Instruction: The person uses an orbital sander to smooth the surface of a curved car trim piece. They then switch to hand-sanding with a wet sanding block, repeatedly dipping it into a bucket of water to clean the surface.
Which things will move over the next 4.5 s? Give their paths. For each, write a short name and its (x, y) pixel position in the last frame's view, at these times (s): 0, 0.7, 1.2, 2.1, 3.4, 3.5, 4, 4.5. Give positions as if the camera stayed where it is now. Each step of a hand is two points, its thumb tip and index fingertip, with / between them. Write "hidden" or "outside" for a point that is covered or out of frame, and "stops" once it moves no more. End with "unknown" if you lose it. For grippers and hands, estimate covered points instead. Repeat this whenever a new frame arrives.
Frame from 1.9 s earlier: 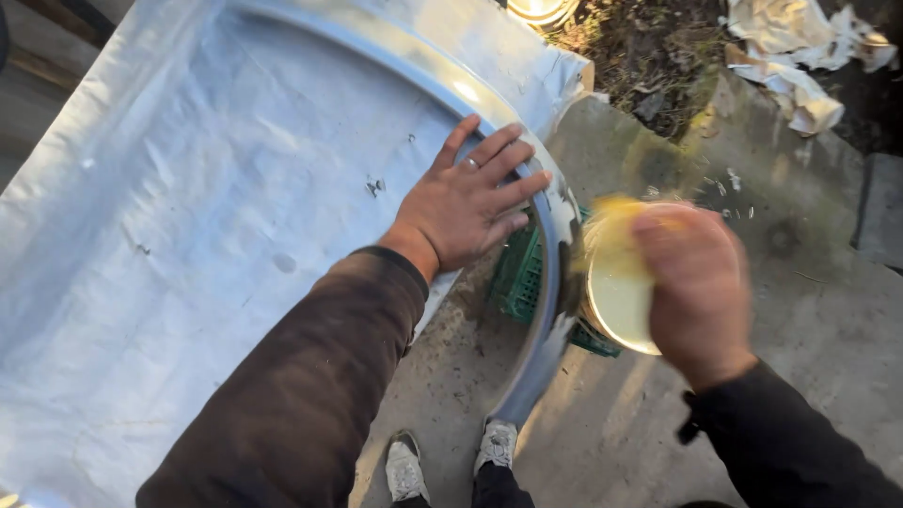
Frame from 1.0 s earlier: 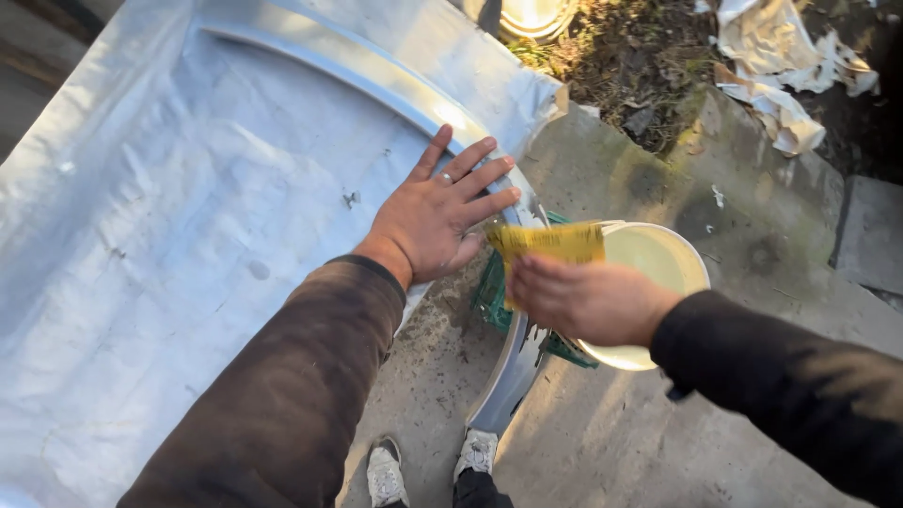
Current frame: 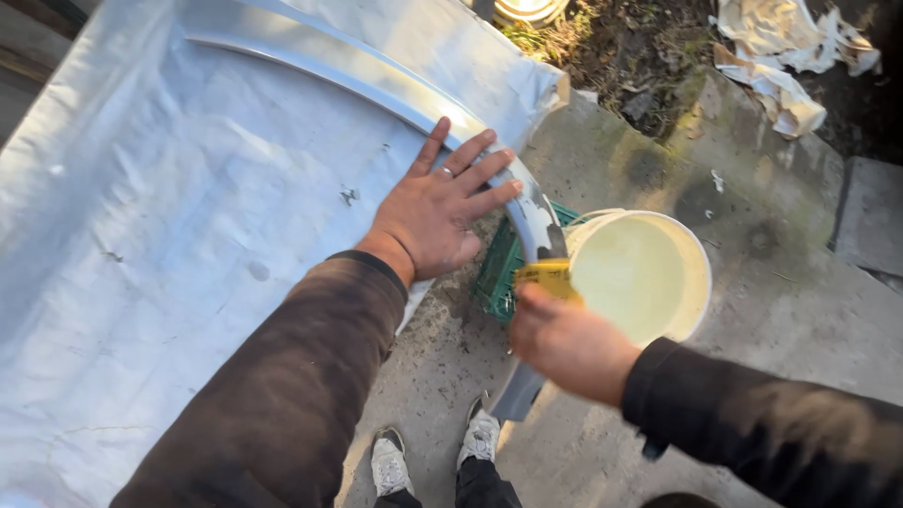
curved silver car trim piece: (477, 138) (483, 146) (490, 147) (481, 153) (494, 158) (497, 170) (488, 157) (491, 151)
yellow-backed sandpaper sheet: (547, 282) (558, 288) (543, 370) (553, 236) (557, 301) (555, 342) (538, 246) (527, 314)
left hand: (468, 236)/(516, 183) (475, 246)/(525, 194) (474, 239)/(528, 187) (472, 247)/(518, 189) (472, 253)/(524, 197) (470, 255)/(522, 198) (464, 247)/(513, 191) (469, 247)/(516, 190)
right hand: (558, 320)/(541, 313) (546, 355)/(534, 336) (537, 405)/(526, 379) (554, 316)/(538, 288) (552, 342)/(540, 305) (557, 325)/(537, 296) (570, 316)/(516, 255) (503, 394)/(514, 310)

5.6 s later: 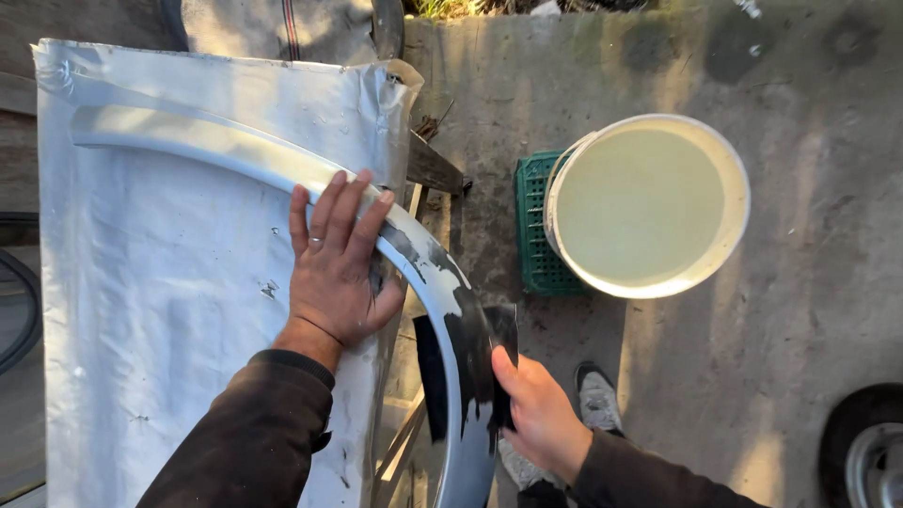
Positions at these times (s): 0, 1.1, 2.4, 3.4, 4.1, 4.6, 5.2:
curved silver car trim piece: (392, 230) (378, 224) (377, 221) (374, 211) (367, 215) (371, 212) (374, 219)
yellow-backed sandpaper sheet: (487, 364) (675, 213) (407, 323) (396, 299) (388, 308) (389, 303) (414, 351)
left hand: (398, 269)/(388, 193) (379, 242)/(364, 189) (378, 237)/(387, 201) (397, 260)/(390, 198) (395, 259)/(386, 193) (400, 259)/(383, 187) (399, 245)/(377, 179)
right hand: (499, 346)/(460, 358) (666, 254)/(666, 214) (400, 378)/(402, 302) (364, 379)/(398, 265) (363, 374)/(399, 254) (356, 375)/(401, 258) (377, 396)/(430, 284)

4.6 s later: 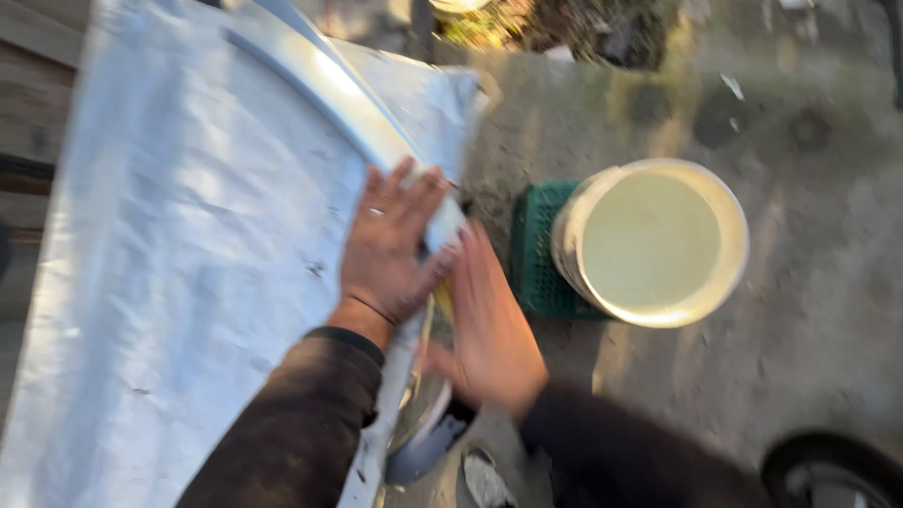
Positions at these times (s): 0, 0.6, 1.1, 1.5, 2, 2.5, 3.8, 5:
curved silver car trim piece: (437, 206) (438, 213) (436, 212) (441, 211) (436, 205) (443, 200) (456, 197) (465, 196)
yellow-backed sandpaper sheet: (447, 296) (471, 345) (452, 278) (456, 280) (487, 362) (473, 276) (481, 371) (509, 265)
left hand: (467, 253)/(447, 184) (463, 239)/(441, 175) (467, 240)/(446, 173) (462, 234)/(442, 173) (459, 225)/(439, 167) (466, 219)/(448, 164) (470, 218)/(456, 161) (480, 215)/(462, 161)
right hand: (413, 367)/(459, 253) (435, 388)/(486, 280) (412, 347)/(476, 245) (414, 359)/(468, 250) (427, 438)/(469, 337) (414, 382)/(467, 270) (437, 432)/(506, 331) (420, 381)/(466, 278)

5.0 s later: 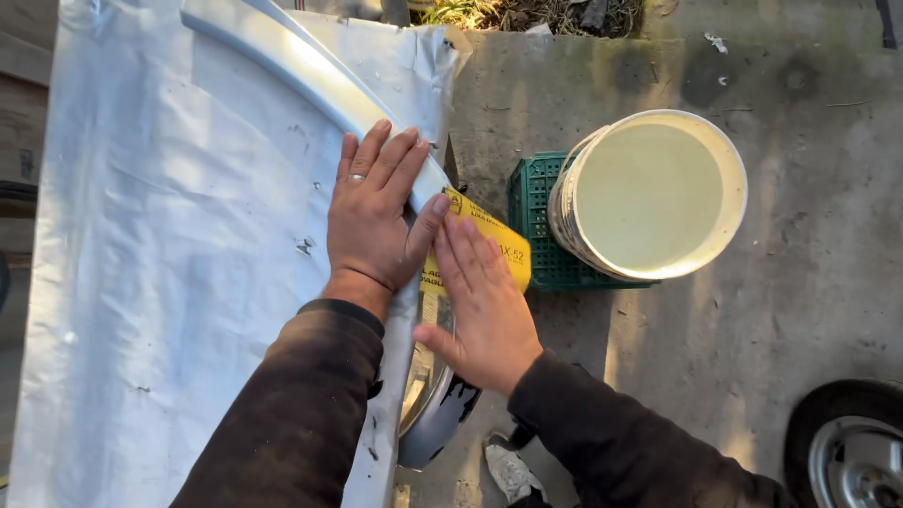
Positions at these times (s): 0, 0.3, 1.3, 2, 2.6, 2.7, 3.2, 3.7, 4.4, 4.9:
curved silver car trim piece: (427, 176) (415, 174) (445, 210) (338, 339) (330, 336) (328, 343) (410, 351) (494, 439) outside outside
yellow-backed sandpaper sheet: (483, 243) (477, 241) (536, 239) (726, 137) (621, 257) (613, 258) (683, 227) (518, 352) (523, 447) (627, 330)
left hand: (444, 193)/(420, 142) (439, 194)/(415, 141) (477, 246)/(417, 161) (344, 409)/(302, 353) (366, 409)/(300, 359) (368, 434)/(299, 371) (451, 484)/(416, 428) outside/(518, 502) outside outside
right hand: (408, 369)/(442, 262) (415, 378)/(431, 277) (546, 303)/(522, 212) (726, 176)/(731, 92) (624, 261)/(613, 248) (629, 254)/(619, 241) (665, 271)/(674, 186) (564, 383)/(482, 374) (556, 502)/(477, 487) (623, 421)/(552, 384)

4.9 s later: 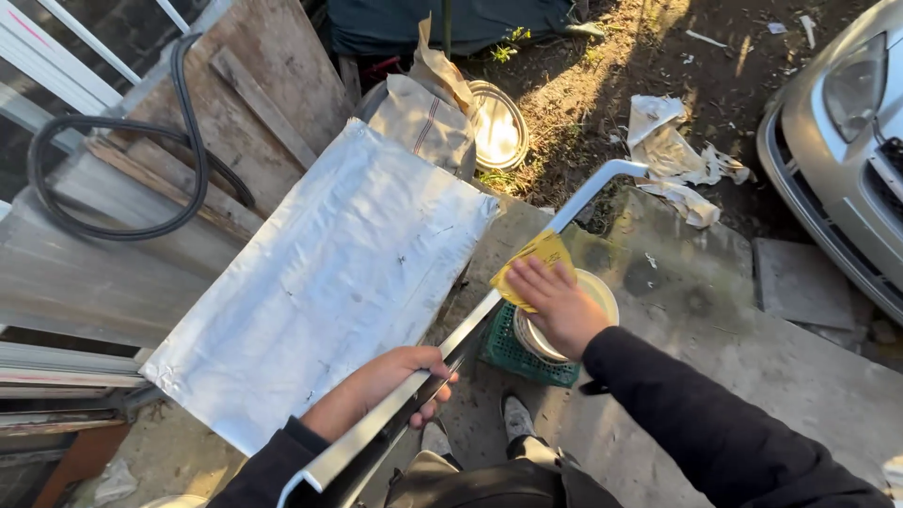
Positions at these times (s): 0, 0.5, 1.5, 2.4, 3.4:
curved silver car trim piece: (480, 313) (505, 318) (512, 305) (495, 318) (488, 342)
yellow-backed sandpaper sheet: (533, 271) (511, 269) (523, 237) (524, 222) (477, 316)
left hand: (444, 367)/(452, 382) (484, 369)/(484, 392) (465, 392)/(473, 416) (458, 405)/(465, 433) (480, 385)/(481, 403)
right hand: (522, 316)/(500, 282) (525, 310)/(498, 272) (541, 250)/(520, 222) (542, 226)/(531, 206) (500, 329)/(465, 311)

